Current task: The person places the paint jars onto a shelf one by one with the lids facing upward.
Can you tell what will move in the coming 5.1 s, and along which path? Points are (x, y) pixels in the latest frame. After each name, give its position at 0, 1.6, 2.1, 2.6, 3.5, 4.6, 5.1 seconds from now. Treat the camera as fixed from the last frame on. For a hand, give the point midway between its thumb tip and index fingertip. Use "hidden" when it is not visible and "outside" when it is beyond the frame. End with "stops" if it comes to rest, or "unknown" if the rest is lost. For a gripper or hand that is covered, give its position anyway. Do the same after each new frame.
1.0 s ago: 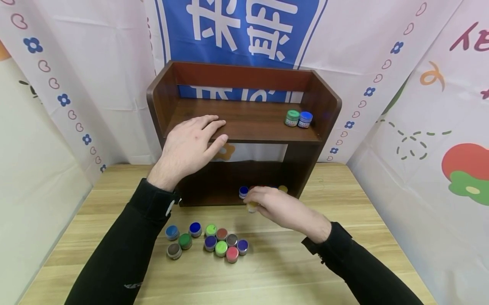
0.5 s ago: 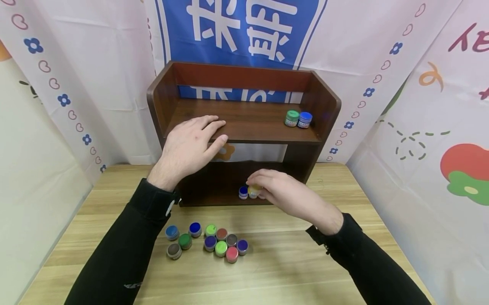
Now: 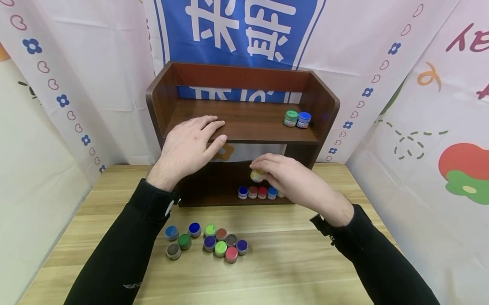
paint jar with yellow lid: (258, 175) (274, 114) (276, 114) (278, 117) stops
right hand: (250, 175) (267, 112) (268, 111) (270, 113) (273, 108) (250, 157) (239, 179)

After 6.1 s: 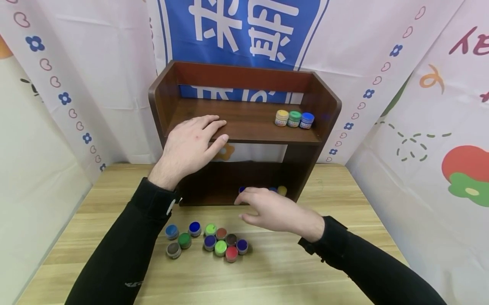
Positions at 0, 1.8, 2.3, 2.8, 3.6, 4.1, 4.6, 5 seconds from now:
paint jar with purple lid: (243, 247) (245, 242) (248, 229) (251, 219) (258, 195) (260, 182) (263, 167) (267, 150)
right hand: (231, 212) (236, 243) (240, 232) (243, 221) (249, 195) (253, 180) (256, 165) (261, 149)

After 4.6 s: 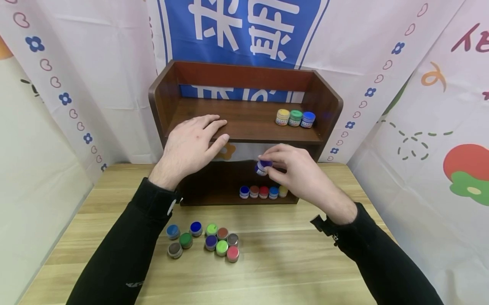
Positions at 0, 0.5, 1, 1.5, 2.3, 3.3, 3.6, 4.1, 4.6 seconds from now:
paint jar with purple lid: (264, 167) (268, 150) (270, 135) (271, 119) (270, 112) stops
right hand: (257, 165) (262, 149) (263, 133) (263, 118) (260, 109) (262, 112) (261, 116) (255, 132) (250, 152)

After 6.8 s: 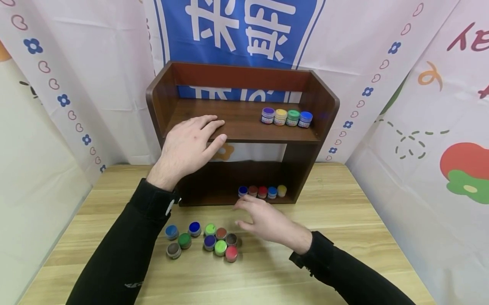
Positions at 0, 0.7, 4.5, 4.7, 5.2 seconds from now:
paint jar with gray lid: (231, 241) (231, 239) (244, 193) (246, 185) (249, 166)
right hand: (227, 217) (224, 233) (236, 194) (237, 186) (240, 165)

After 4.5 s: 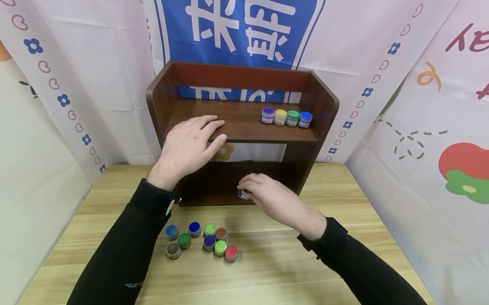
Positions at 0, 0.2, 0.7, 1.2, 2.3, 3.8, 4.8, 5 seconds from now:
paint jar with gray lid: (244, 193) (246, 185) (249, 166) (250, 147) (252, 113) stops
right hand: (236, 194) (237, 186) (240, 165) (242, 145) (242, 109) (242, 110) (266, 126) (267, 131)

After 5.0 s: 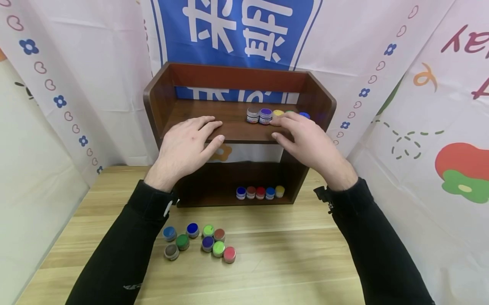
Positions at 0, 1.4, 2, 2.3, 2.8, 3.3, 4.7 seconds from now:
paint jar with dark blue lid: (193, 230) (193, 230) (193, 230) (193, 230) (193, 230) (194, 229) (204, 211)

